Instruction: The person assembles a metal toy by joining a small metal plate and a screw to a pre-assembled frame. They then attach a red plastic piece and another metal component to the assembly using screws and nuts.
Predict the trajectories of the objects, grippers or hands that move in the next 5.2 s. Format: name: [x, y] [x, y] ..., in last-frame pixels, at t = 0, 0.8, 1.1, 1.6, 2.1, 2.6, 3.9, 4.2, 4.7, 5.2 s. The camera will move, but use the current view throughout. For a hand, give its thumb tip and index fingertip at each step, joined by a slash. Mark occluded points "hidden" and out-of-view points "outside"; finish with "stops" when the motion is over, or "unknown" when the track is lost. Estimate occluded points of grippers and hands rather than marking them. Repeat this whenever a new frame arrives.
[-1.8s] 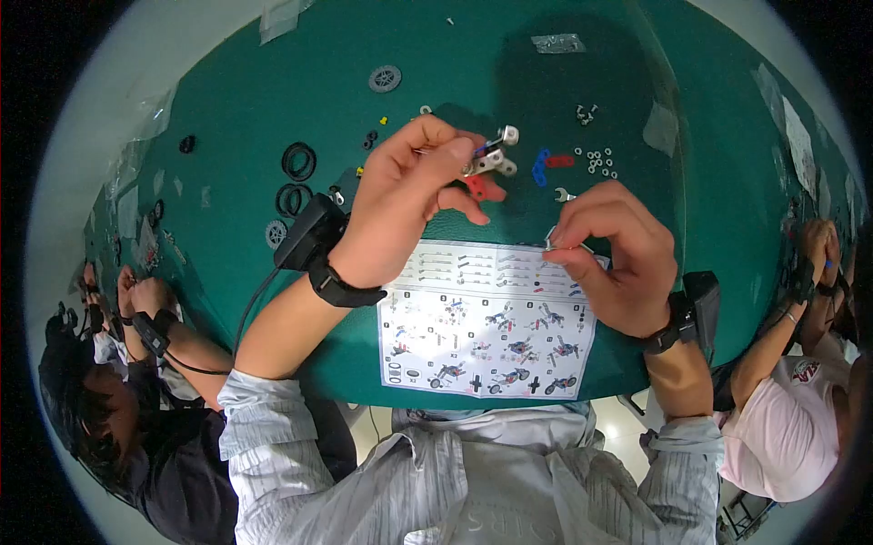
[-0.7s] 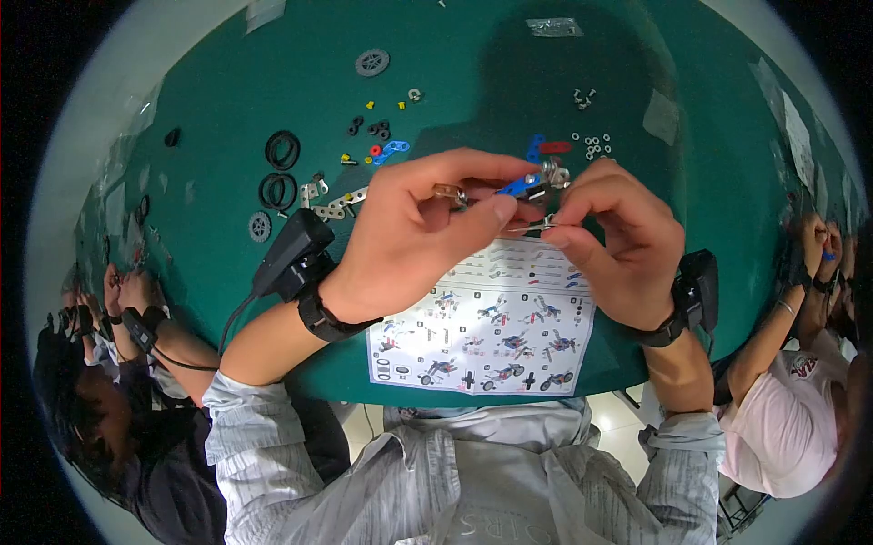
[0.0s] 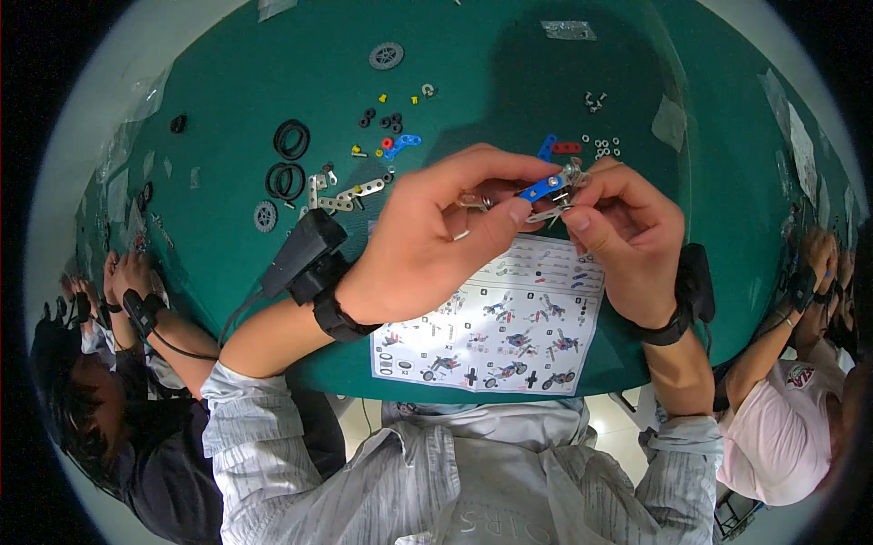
metal toy frame with blue and red pieces: [540, 189] [534, 228] [543, 258] [543, 254] [541, 248] [536, 239] [530, 260] [523, 259] [521, 261] [515, 261]
small metal plate with screw: [550, 213] [558, 243] [552, 271] [555, 264] [552, 262] [553, 260] hidden hidden hidden hidden
left hand: [519, 208]/[542, 171] [522, 244]/[536, 216] [528, 256]/[542, 235] [520, 251]/[546, 227] [509, 254]/[531, 222] [523, 272]/[504, 259] [540, 254]/[578, 202] [522, 268]/[558, 209] [519, 261]/[555, 200] [518, 264]/[545, 196]
right hand: [568, 223]/[570, 203] [561, 249]/[576, 228] [554, 269]/[577, 250] [555, 271]/[576, 251] [554, 271]/[574, 252] [555, 270]/[573, 248] [553, 280]/[563, 263] [549, 280]/[558, 261] [549, 278]/[553, 259] [548, 277]/[556, 269]

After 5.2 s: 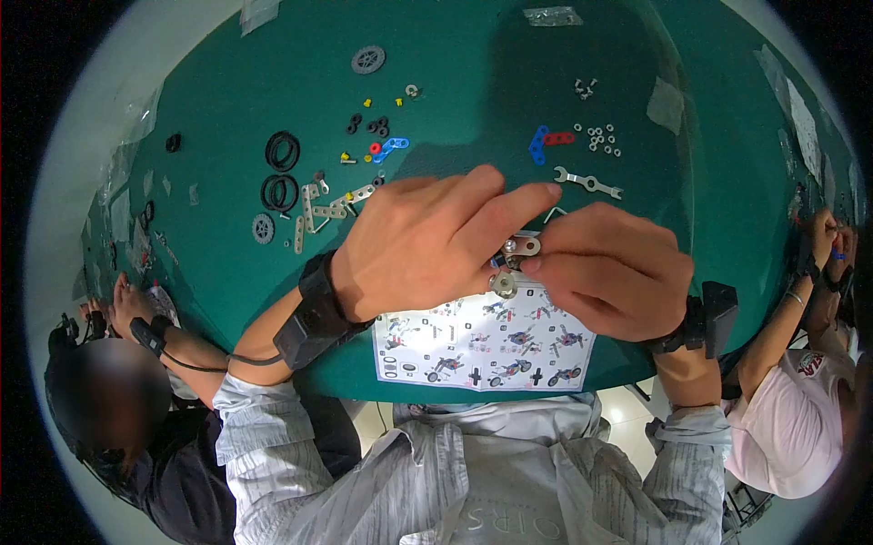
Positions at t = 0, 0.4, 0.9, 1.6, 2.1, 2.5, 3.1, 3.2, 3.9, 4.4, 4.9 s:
metal toy frame with blue and red pieces: [506, 262] [505, 264] [505, 265] [507, 265] [506, 264] [505, 260] [498, 246] [498, 244] [480, 205] [482, 206] [485, 214]
small metal plate with screw: hidden hidden hidden hidden hidden hidden [519, 247] [519, 247] [493, 206] [494, 207] [498, 214]
left hand: [510, 263]/[534, 192] [491, 257]/[547, 192] [514, 265]/[537, 195] [514, 259]/[540, 197] [509, 251]/[537, 198] [506, 253]/[540, 194] [491, 237]/[533, 178] [491, 236]/[535, 177] [482, 216]/[512, 147] [481, 218]/[511, 149] [491, 228]/[514, 155]
right hand: [541, 275]/[546, 268] [553, 284]/[537, 263] [549, 280]/[539, 265] [539, 276]/[543, 269] [537, 268]/[543, 265] [547, 271]/[545, 254] [618, 164]/[627, 144] [614, 164]/[623, 144] [636, 135]/[638, 114] [603, 157]/[601, 145] [607, 148]/[608, 138]

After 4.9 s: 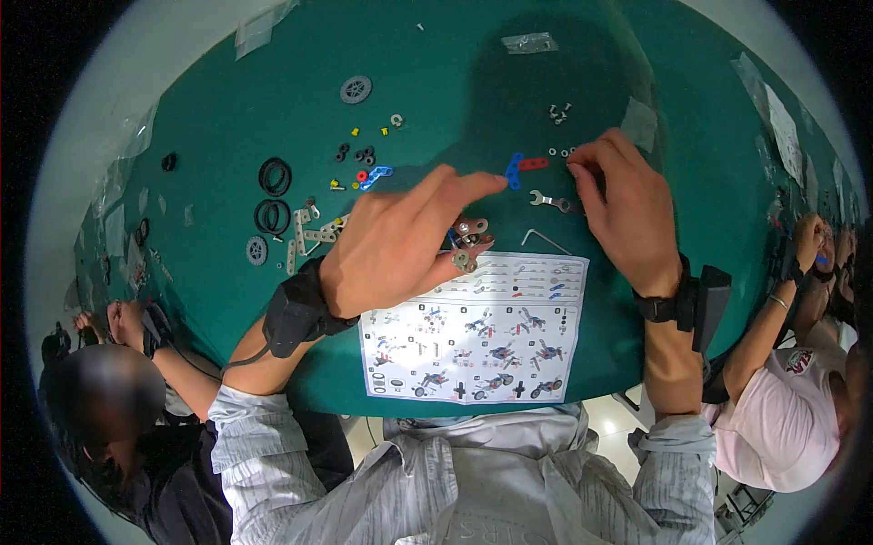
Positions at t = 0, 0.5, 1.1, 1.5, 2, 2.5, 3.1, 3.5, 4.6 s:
metal toy frame with blue and red pieces: [464, 238] [483, 264] [486, 267] [484, 277] stops
small metal plate with screw: [476, 238] [501, 265] [507, 280] [506, 282] [505, 284] [504, 287] [500, 295] [503, 296] [509, 298]
small silver nut: [567, 165] [506, 257] [501, 265] [497, 273] hidden hidden hidden hidden hidden
left hand: [470, 251]/[490, 183] [488, 283]/[505, 216] [497, 298]/[511, 229] [495, 298]/[511, 229] [497, 301]/[516, 220] [499, 309]/[517, 217] [486, 305]/[520, 218] [487, 305]/[524, 220] [488, 309]/[509, 232]
right hand: [580, 171]/[581, 161] [517, 258]/[517, 242] [512, 269]/[512, 256] [511, 273]/[506, 262] [511, 281]/[504, 269] [511, 297]/[503, 272] [508, 294]/[502, 278] [507, 302]/[500, 284] [509, 300]/[502, 285]

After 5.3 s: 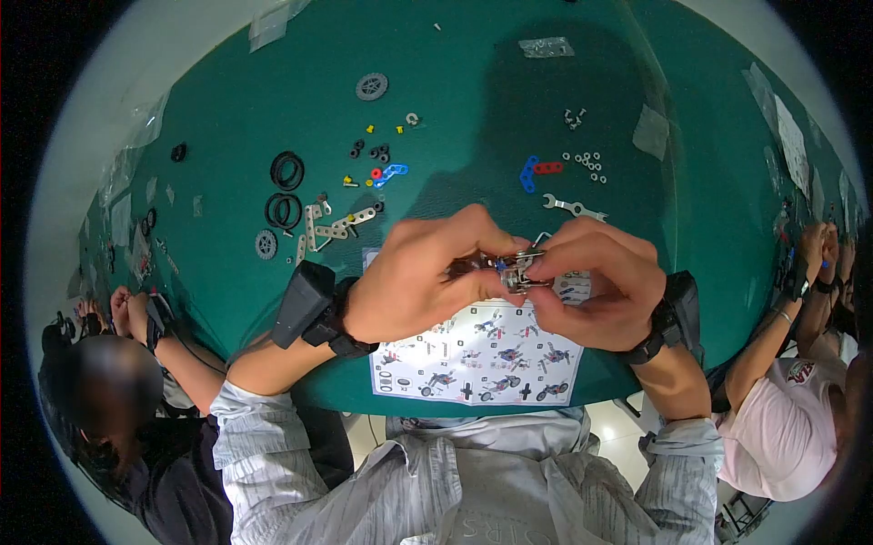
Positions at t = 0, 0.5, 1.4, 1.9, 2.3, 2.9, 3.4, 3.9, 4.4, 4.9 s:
metal toy frame with blue and red pieces: [507, 267] [507, 273] [506, 266] [515, 276] [521, 274] [514, 248] [519, 265] [516, 255] [508, 259] [512, 265]
left hand: [515, 286]/[512, 250] [502, 288]/[505, 243] [492, 270]/[504, 234] [487, 272]/[509, 243] [489, 274]/[513, 244] [505, 264]/[499, 221] [494, 265]/[509, 230] [495, 263]/[504, 228] [499, 265]/[505, 228] [500, 269]/[503, 239]
right hand: [533, 290]/[535, 268] [533, 290]/[531, 274] [537, 297]/[534, 271] [532, 289]/[535, 264] [528, 278]/[535, 259] [536, 259]/[534, 242] [528, 268]/[528, 250] [532, 263]/[527, 251] [535, 267]/[523, 257] [534, 277]/[520, 268]

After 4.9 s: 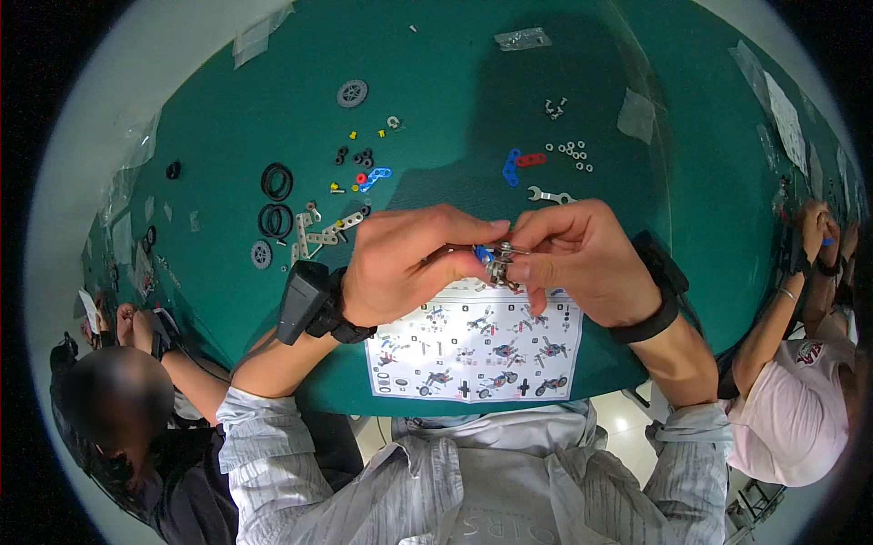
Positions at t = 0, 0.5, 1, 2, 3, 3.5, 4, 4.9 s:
metal toy frame with blue and red pieces: [494, 259] [497, 261] [506, 272] [504, 282] [503, 283] [503, 280] [499, 288] [499, 269]
left hand: [483, 264]/[484, 233] [480, 270]/[491, 236] [481, 284]/[510, 238] [479, 267]/[530, 238] [487, 291]/[526, 232] [495, 297]/[503, 245] [504, 313]/[504, 240] [496, 285]/[496, 233]

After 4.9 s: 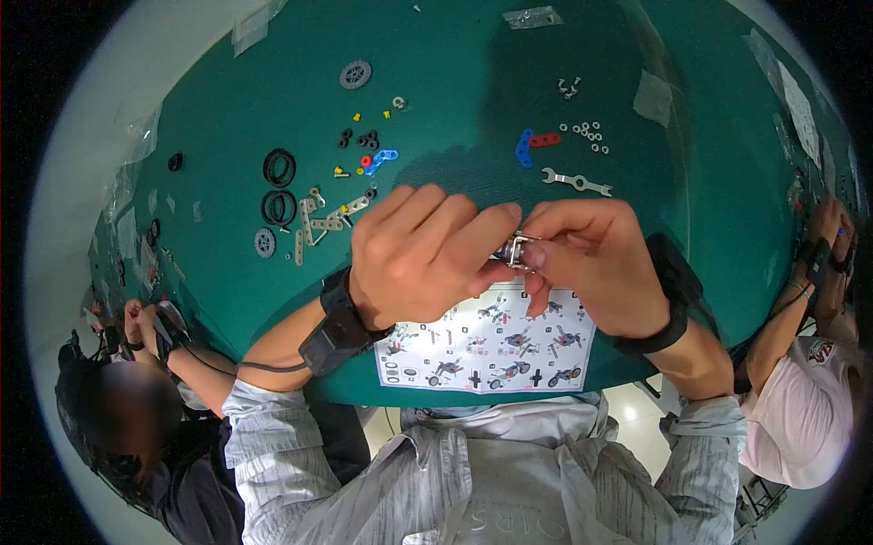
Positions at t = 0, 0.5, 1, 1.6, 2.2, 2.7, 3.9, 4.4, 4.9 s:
metal toy frame with blue and red pieces: [511, 251] [507, 249] [500, 329] [492, 347] [495, 333] [501, 321] [515, 275] stops
small metal plate with screw: hidden hidden hidden [514, 345] [518, 335] hidden [533, 299] stops
left hand: [508, 269]/[508, 212] [519, 284]/[513, 221] [506, 347]/[532, 273] [496, 314]/[548, 266] [505, 319]/[562, 244] [502, 346]/[510, 281] [469, 268]/[485, 257] stops
right hand: [525, 254]/[512, 249] [529, 265]/[529, 244] [523, 314]/[529, 307] [514, 340]/[514, 324] [510, 334]/[514, 315] [522, 330]/[523, 319] [538, 294]/[534, 277] [534, 290]/[538, 281] [531, 298]/[542, 282]

